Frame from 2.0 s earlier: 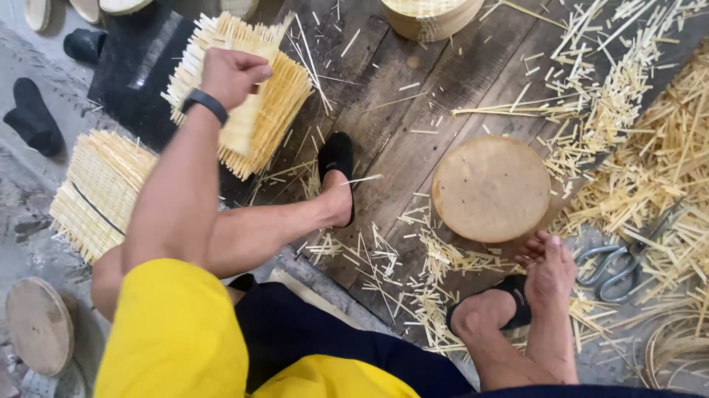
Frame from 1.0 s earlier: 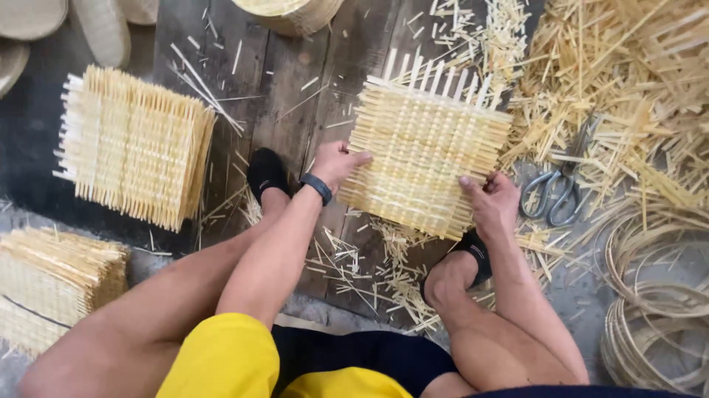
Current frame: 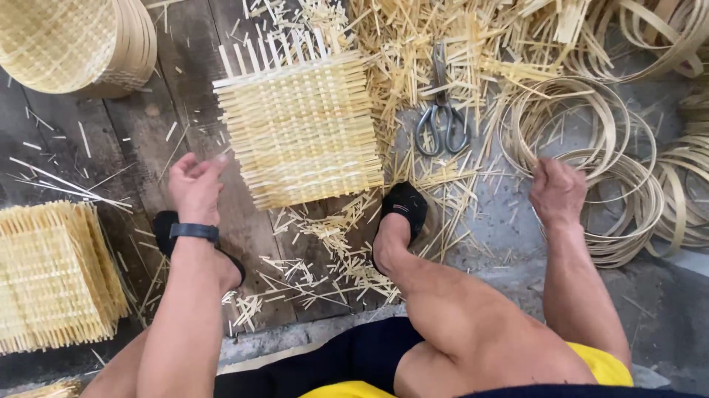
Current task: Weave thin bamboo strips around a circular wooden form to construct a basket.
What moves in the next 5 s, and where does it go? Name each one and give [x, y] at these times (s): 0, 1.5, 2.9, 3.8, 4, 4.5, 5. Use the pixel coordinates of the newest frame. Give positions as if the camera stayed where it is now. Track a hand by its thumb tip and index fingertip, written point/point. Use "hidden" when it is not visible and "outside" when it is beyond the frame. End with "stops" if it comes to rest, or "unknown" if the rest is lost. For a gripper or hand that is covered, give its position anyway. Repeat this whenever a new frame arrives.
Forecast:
thin bamboo hoop: hidden [549, 132] [279, 119] [290, 135] [297, 135] [300, 126] [305, 133]
left hand: [224, 159]/[195, 155] [233, 168]/[205, 155] [179, 142]/[217, 148] [236, 141]/[230, 135] [244, 143]/[238, 135] [247, 134]/[241, 133] [252, 142]/[245, 142]
right hand: [538, 169]/[539, 167] [545, 177]/[546, 169] [376, 81]/[342, 108] [344, 116]/[345, 109] [346, 114]/[349, 106] [352, 116]/[358, 111] [357, 121]/[362, 116]

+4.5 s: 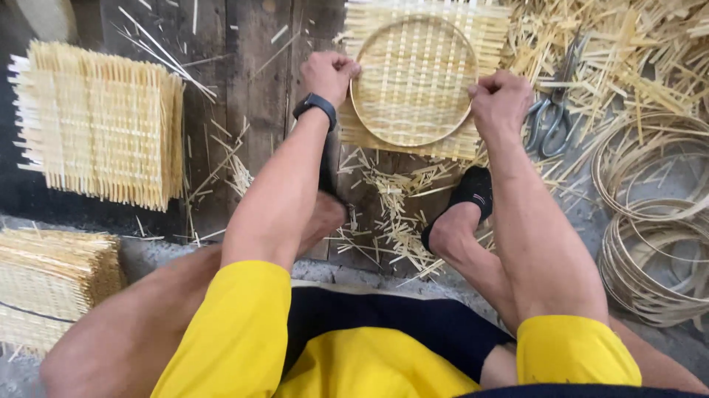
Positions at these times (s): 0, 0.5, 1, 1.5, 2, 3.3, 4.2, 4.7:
round wooden form with block base: hidden hidden hidden hidden hidden [432, 96] [427, 116] [427, 125]
woven bamboo mat: [419, 77] [419, 77] [422, 66] [422, 63] [408, 93] [477, 68] [463, 79] [441, 83]
thin bamboo hoop: [413, 81] [413, 90] [418, 88] [415, 76] [410, 97] [432, 97] [427, 118] [427, 123]
large metal scissors: [556, 105] [556, 105] [556, 105] [556, 105] [556, 105] [539, 131] [491, 115] [487, 110]
left hand: [357, 69]/[351, 66] [357, 80]/[350, 76] [403, 38]/[397, 26] [412, 19]/[416, 19] [411, 25]/[401, 41] [453, 131]/[437, 65] [419, 143]/[441, 78] [409, 143]/[460, 94]
right hand: [472, 91]/[480, 88] [472, 98]/[479, 94] [385, 145]/[411, 77] [378, 131]/[386, 79] [443, 30]/[450, 64] [514, 162]/[528, 159] [494, 123]/[526, 111] [492, 128]/[520, 116]

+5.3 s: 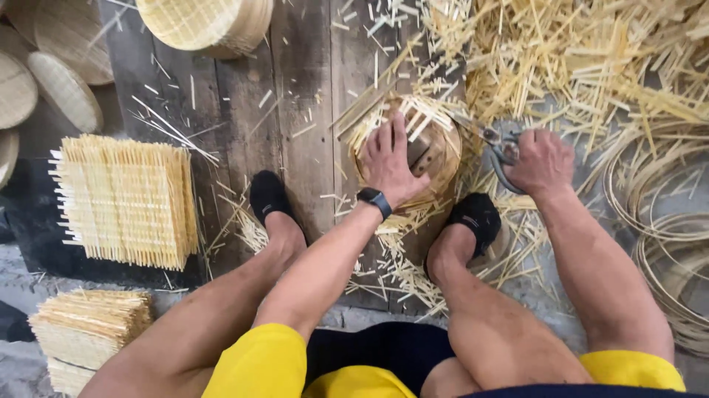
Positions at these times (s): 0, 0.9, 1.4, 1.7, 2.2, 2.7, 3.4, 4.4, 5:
round wooden form with block base: [408, 153] [414, 147] [411, 150] [414, 153] [404, 153] [410, 145] [416, 150] [418, 163] [419, 161]
woven bamboo mat: [412, 119] [400, 113] [397, 109] [403, 111] [406, 104] [412, 102] hidden hidden hidden
thin bamboo hoop: [408, 153] [414, 147] [411, 150] [414, 153] [404, 153] [410, 145] [416, 150] [418, 163] [419, 160]
large metal scissors: [492, 142] [480, 135] [492, 148] [486, 146] [481, 144] [484, 140] [489, 142] [568, 122] [549, 127]
left hand: [426, 176]/[395, 111] [434, 172]/[391, 112] [413, 186]/[410, 112] [409, 189]/[421, 119] [419, 195]/[433, 125] [436, 163]/[378, 117] [410, 194]/[429, 119] [434, 144]/[434, 113] [434, 112]/[425, 110]
right hand: [510, 155]/[525, 149] [502, 165]/[517, 135] [504, 161]/[519, 148] [488, 143]/[516, 127] [502, 159]/[513, 139] [507, 167]/[511, 160] [521, 165]/[528, 139] [536, 147]/[584, 141] [462, 158]/[465, 164]

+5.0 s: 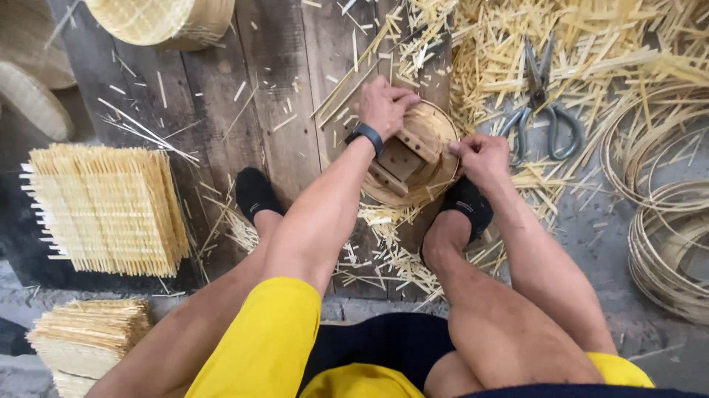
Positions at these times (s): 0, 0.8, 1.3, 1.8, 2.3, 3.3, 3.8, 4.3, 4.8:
round wooden form with block base: [407, 154] [406, 148] [399, 146] [419, 153] [527, 139] [502, 161] [435, 160] [407, 178] [392, 146]
woven bamboo mat: hidden hidden hidden [381, 138] [444, 156] [183, 8] [176, 1] [178, 15] [183, 13]
thin bamboo hoop: [407, 153] [406, 149] [395, 141] [393, 140] [444, 157] [183, 8] [176, 1] [178, 15] [183, 13]
left hand: [419, 101]/[410, 100] [355, 153]/[368, 151] [362, 173]/[349, 173] [341, 123]/[357, 133] [449, 169]/[427, 130] [192, 44]/[200, 24] [193, 47]/[199, 25] [195, 63]/[205, 48] [187, 74]/[179, 41]
right hand: [451, 147]/[454, 153] [454, 173]/[447, 170] [429, 177]/[476, 131] [417, 186]/[453, 133] [569, 171]/[567, 125] [554, 195]/[559, 147] [481, 190]/[493, 139] [448, 205]/[462, 147] [442, 143]/[420, 126]

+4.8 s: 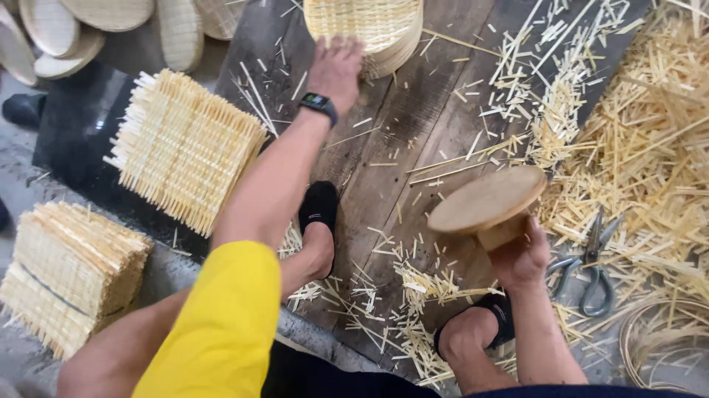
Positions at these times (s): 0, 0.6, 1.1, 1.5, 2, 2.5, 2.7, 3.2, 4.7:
round wooden form with block base: [487, 202] [465, 213] [447, 194] [447, 194] [447, 194] [447, 194] [447, 194] [447, 194] hidden
woven bamboo mat: [362, 19] [362, 19] [362, 19] outside outside stops
thin bamboo hoop: [362, 19] [362, 19] [362, 19] outside outside hidden hidden hidden hidden
stack of round woven baskets: [367, 33] [367, 33] [367, 33] [358, 4] [378, 12] stops
woven bamboo mat: [185, 150] [175, 151] [182, 151] [192, 147] [192, 147] [183, 162] [184, 151] [391, 163] [471, 203]
left hand: [343, 65]/[355, 40] [226, 176]/[203, 161] [239, 150]/[203, 129] [304, 31]/[333, 54] [338, 13]/[331, 37] [226, 191]/[200, 175] [229, 185]/[213, 172] [381, 213]/[396, 203] [379, 152]/[355, 125]
right hand: [536, 220]/[510, 199] [500, 252]/[499, 254] [498, 259]/[486, 255] [500, 276]/[488, 272] [499, 273]/[488, 270] [494, 268]/[485, 267] [499, 264]/[492, 262] [543, 242]/[516, 234] [697, 393]/[693, 394]

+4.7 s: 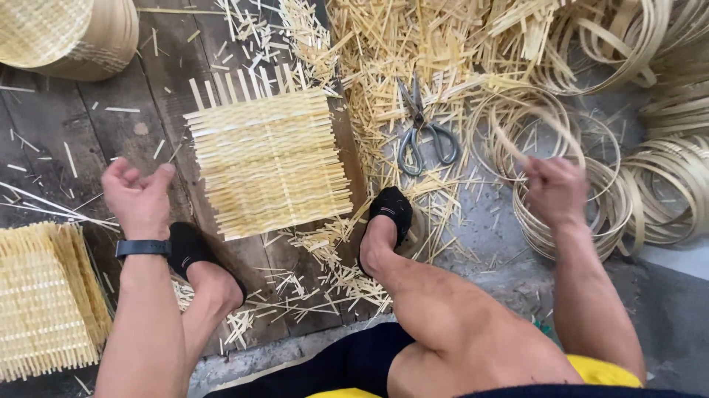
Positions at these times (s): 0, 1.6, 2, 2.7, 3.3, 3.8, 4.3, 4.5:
woven bamboo mat: [269, 158] [269, 158] [269, 158] [269, 158] [269, 158] [269, 158] [307, 128] [308, 133]
thin bamboo hoop: [537, 144] hidden [293, 169] [289, 151] [296, 148] [297, 154] [306, 148] [307, 149]
left hand: [171, 169]/[128, 161] [277, 111]/[303, 121] [184, 143]/[210, 141] [239, 166]/[232, 163] [250, 166]/[244, 167] [249, 167]/[243, 167] [278, 110]/[283, 107] [275, 108]/[282, 103]
right hand: [527, 165]/[528, 167] [386, 105]/[400, 120] [331, 122]/[332, 114] [333, 133]/[337, 122] [336, 123]/[342, 116] [340, 134]/[344, 126] [291, 217]/[277, 181] [289, 201]/[273, 177]

